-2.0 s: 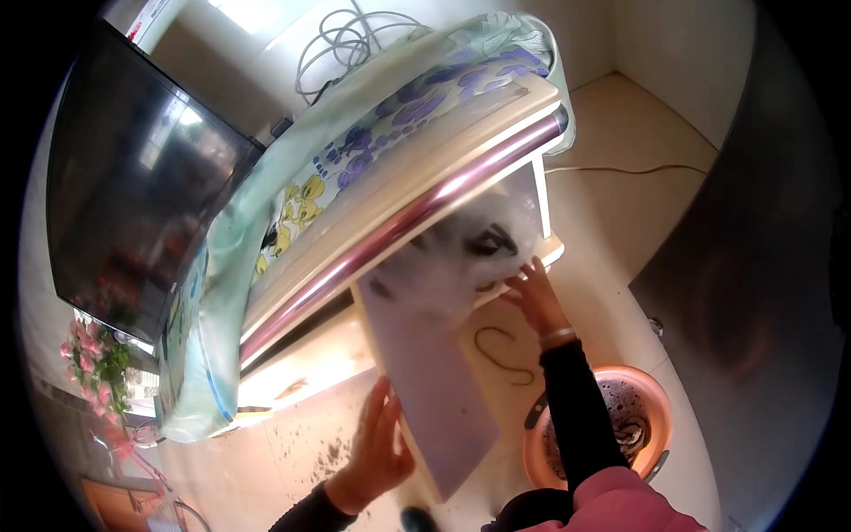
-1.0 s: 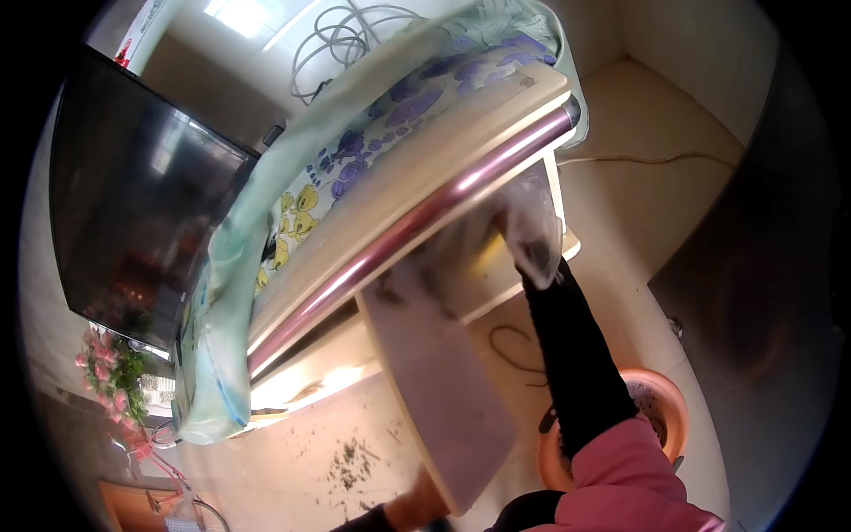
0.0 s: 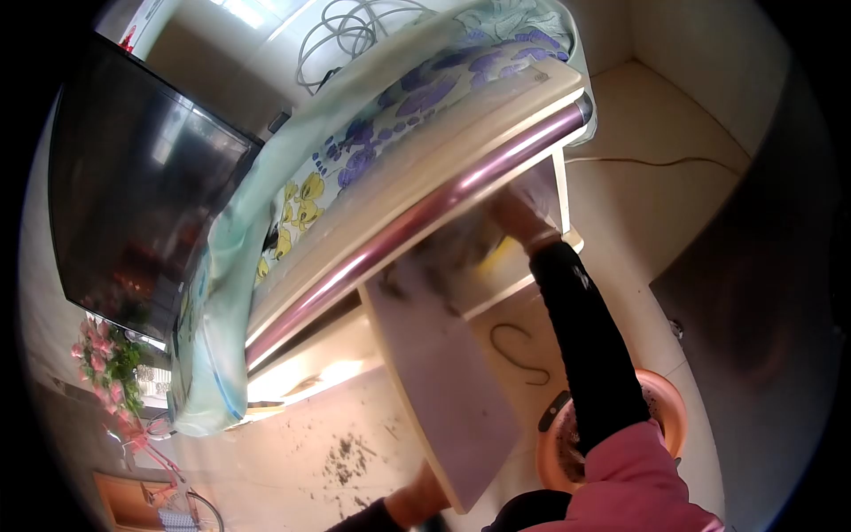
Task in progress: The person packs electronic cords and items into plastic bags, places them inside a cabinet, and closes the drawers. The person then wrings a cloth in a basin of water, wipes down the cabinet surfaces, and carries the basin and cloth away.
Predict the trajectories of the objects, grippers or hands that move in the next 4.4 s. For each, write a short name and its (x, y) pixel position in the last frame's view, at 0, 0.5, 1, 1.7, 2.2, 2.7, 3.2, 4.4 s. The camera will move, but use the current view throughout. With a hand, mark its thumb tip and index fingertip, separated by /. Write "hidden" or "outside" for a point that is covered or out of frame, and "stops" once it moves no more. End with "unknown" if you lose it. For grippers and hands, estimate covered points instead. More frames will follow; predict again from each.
clear plastic bag of cords: (512, 213) (528, 227) (511, 211) (508, 227) (494, 209) (496, 240) hidden hidden
cream cabinet door: (443, 392) (455, 391) (455, 388) (470, 382) (458, 386) (456, 391) (499, 291) (464, 259)
beige cleaning cloth: (572, 450) (572, 450) (572, 450) (572, 450) (572, 450) (572, 450) (572, 450) (609, 476)
left hand: (481, 470)/(491, 454) (502, 463)/(519, 448) (499, 461)/(515, 446) (518, 456)/(525, 444) (502, 465)/(512, 452) (519, 464)/(528, 442) (545, 358)/(543, 307) (527, 390)/(530, 385)
right hand: (478, 203)/(488, 174) (524, 253)/(541, 208) (464, 220)/(477, 186) (586, 290)/(613, 256) (465, 212)/(494, 172) (570, 267)/(566, 249) (644, 387)/(643, 376) (571, 450)/(573, 440)

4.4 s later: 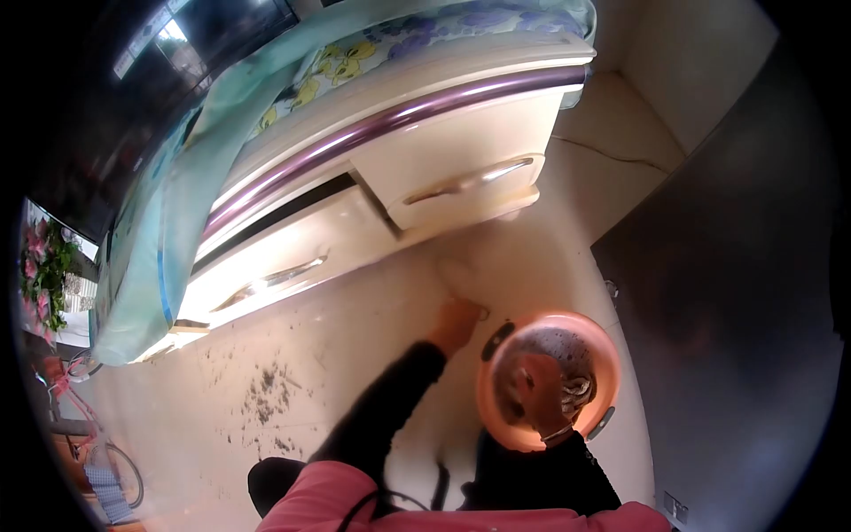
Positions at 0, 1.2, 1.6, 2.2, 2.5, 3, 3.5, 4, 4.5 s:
metal S-shaped hook: (455, 286) (269, 268) (287, 233) (302, 245) (336, 243) (294, 195) stops
wide cream drawer: (282, 263) (282, 263) (282, 263) (265, 275) (274, 275) (272, 266) (283, 263) stops
beige cleaning cloth: (565, 395) (509, 411) (509, 411) (509, 411) (509, 411) (508, 400) (527, 390) (544, 416) (552, 400)
left hand: (471, 320)/(473, 316) (309, 325)/(306, 301) (262, 273)/(243, 245) (244, 250)/(228, 249) (257, 252)/(254, 239) (291, 249)/(283, 228) (456, 357)/(458, 344) (528, 381)/(546, 382) (527, 376)/(545, 378)
right hand: (519, 375)/(522, 364) (330, 274)/(334, 263) (281, 215)/(283, 216) (272, 214)/(275, 215) (303, 211)/(319, 190) (502, 396)/(506, 361) (540, 380)/(551, 359) (571, 408)/(554, 393) (590, 386)/(570, 370)

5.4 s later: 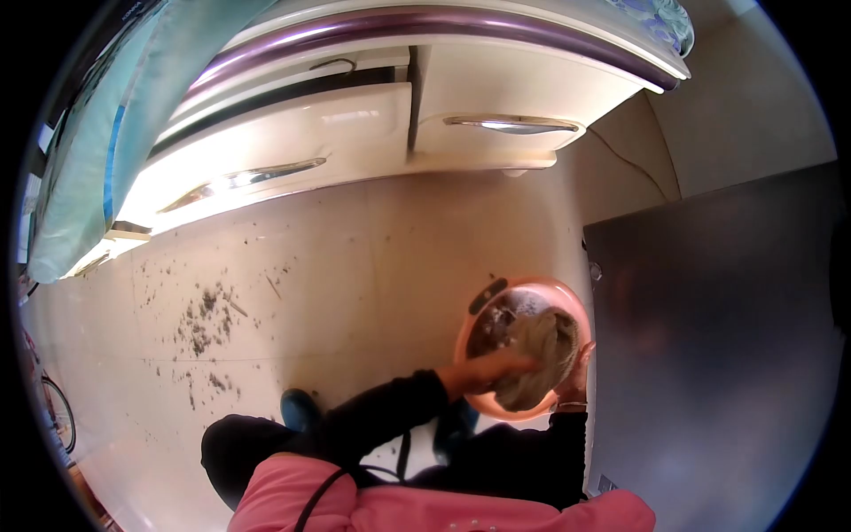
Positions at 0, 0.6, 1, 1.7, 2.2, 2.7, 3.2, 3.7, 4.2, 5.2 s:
beige cleaning cloth: (539, 356) (546, 365) (528, 349) (531, 350) (514, 353) (503, 360) (474, 346) (508, 319) (557, 298) (438, 170)
orange plastic basin: (523, 346) (523, 346) (523, 346) (523, 346) (523, 346) (523, 346) (523, 346) (523, 346) (504, 334) (235, 337)
left hand: (534, 366)/(544, 360) (538, 348)/(551, 359) (533, 381)/(520, 328) (532, 318)/(540, 312) (565, 382)/(572, 367) (535, 420)/(535, 414) (512, 297)/(522, 287) (473, 283)/(444, 256) (455, 318)/(449, 317) (194, 361)/(199, 358)
right hand: (576, 343)/(557, 325) (598, 343)/(582, 320) (542, 328)/(550, 319) (571, 377)/(587, 335) (606, 350)/(581, 326) (555, 337)/(536, 334) (552, 324)/(527, 311) (566, 336)/(541, 305) (603, 328)/(584, 291) (477, 167)/(519, 168)

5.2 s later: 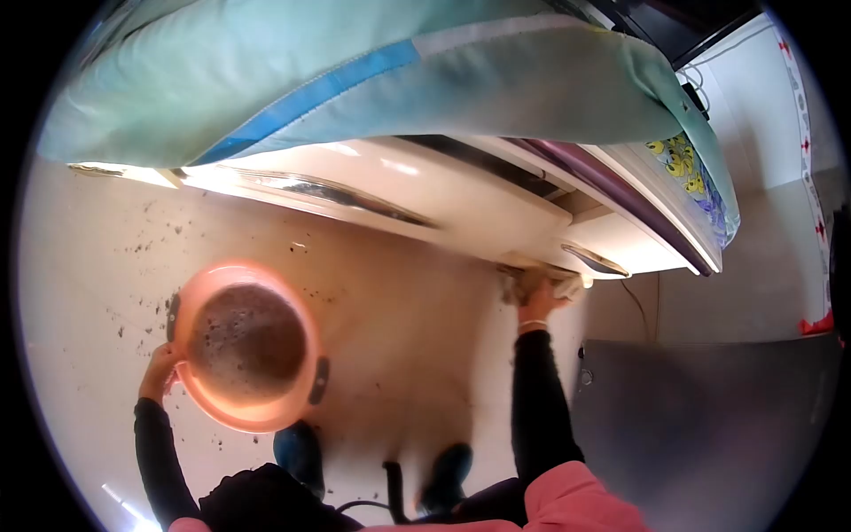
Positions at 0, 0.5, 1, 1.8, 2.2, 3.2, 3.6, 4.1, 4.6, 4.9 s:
beige cleaning cloth: (539, 281) (355, 288) (519, 289) (460, 217) (466, 287) (231, 271) (180, 242) (217, 178) (454, 282) (340, 228)
left hand: (189, 356)/(194, 352) (220, 290)/(201, 260) (233, 293)/(224, 258) (224, 300)/(207, 266) (231, 310)/(213, 275) (220, 288)/(228, 263) (156, 245)/(174, 220) (231, 171)/(192, 181) (448, 298)/(465, 268) (361, 272)/(337, 214)
right hand: (544, 276)/(569, 285) (372, 305)/(387, 276) (506, 291)/(538, 267) (466, 258)/(457, 232) (478, 319)/(475, 278) (229, 321)/(223, 249) (456, 93)/outside (533, 114)/(561, 53) stops

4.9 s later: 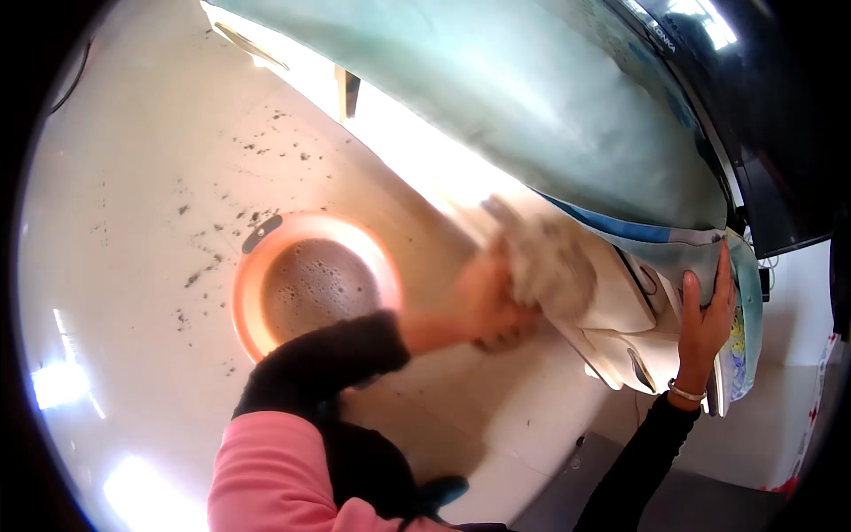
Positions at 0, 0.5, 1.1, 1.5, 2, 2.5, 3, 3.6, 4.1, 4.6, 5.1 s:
beige cleaning cloth: (543, 273) (380, 156) (525, 296) (499, 303) (506, 243) (516, 334) (479, 214) (610, 359) (528, 263) (353, 212) (352, 127)
left hand: (539, 312)/(548, 262) (374, 139)/(368, 151) (537, 280)/(530, 287) (505, 310)/(506, 264) (516, 270)/(529, 240) (521, 328)/(528, 303) (452, 225)/(479, 225) (459, 264)/(473, 249) (458, 249)/(460, 242) (331, 176)/(386, 184) (370, 112)/(359, 110)
right hand: (692, 273)/(724, 241) (693, 272)/(723, 242) (691, 274)/(723, 242) (693, 273)/(724, 244) (691, 272)/(721, 245) (703, 309)/(756, 289) (482, 252)/(490, 225) (611, 369)/(625, 366) (512, 278)/(539, 263) (345, 247)/(365, 198) (425, 373)/(446, 331)

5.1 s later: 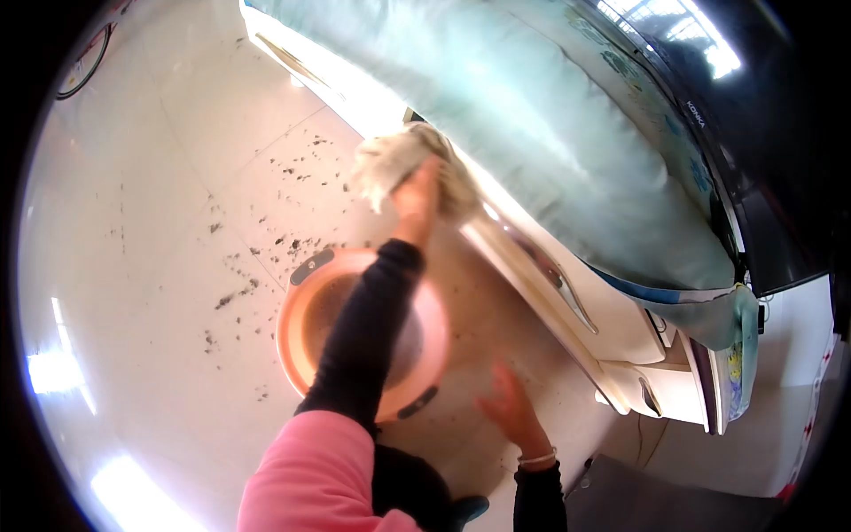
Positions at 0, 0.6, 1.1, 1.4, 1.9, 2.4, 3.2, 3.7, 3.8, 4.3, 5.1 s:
beige cleaning cloth: (412, 170) (567, 342) (465, 214) (511, 287) (540, 420) (580, 408) (536, 378) (521, 370) (510, 361) (475, 320) (534, 384)
left hand: (433, 158)/(418, 153) (577, 350)/(587, 326) (461, 180)/(454, 177) (517, 284)/(513, 280) (568, 411)/(569, 406) (577, 396)/(577, 399) (520, 384)/(523, 382) (508, 378)/(512, 374) (504, 370)/(507, 366) (442, 331)/(451, 307) (495, 368)/(504, 349)
right hand: (477, 403)/(495, 366) (496, 412)/(504, 385) (522, 429)/(530, 404) (513, 418)/(527, 394) (560, 430)/(545, 416) (607, 390)/(609, 390) (561, 359)/(568, 353) (554, 345)/(562, 346) (539, 333)/(544, 334) (512, 273)/(510, 263) (582, 398)/(580, 376)

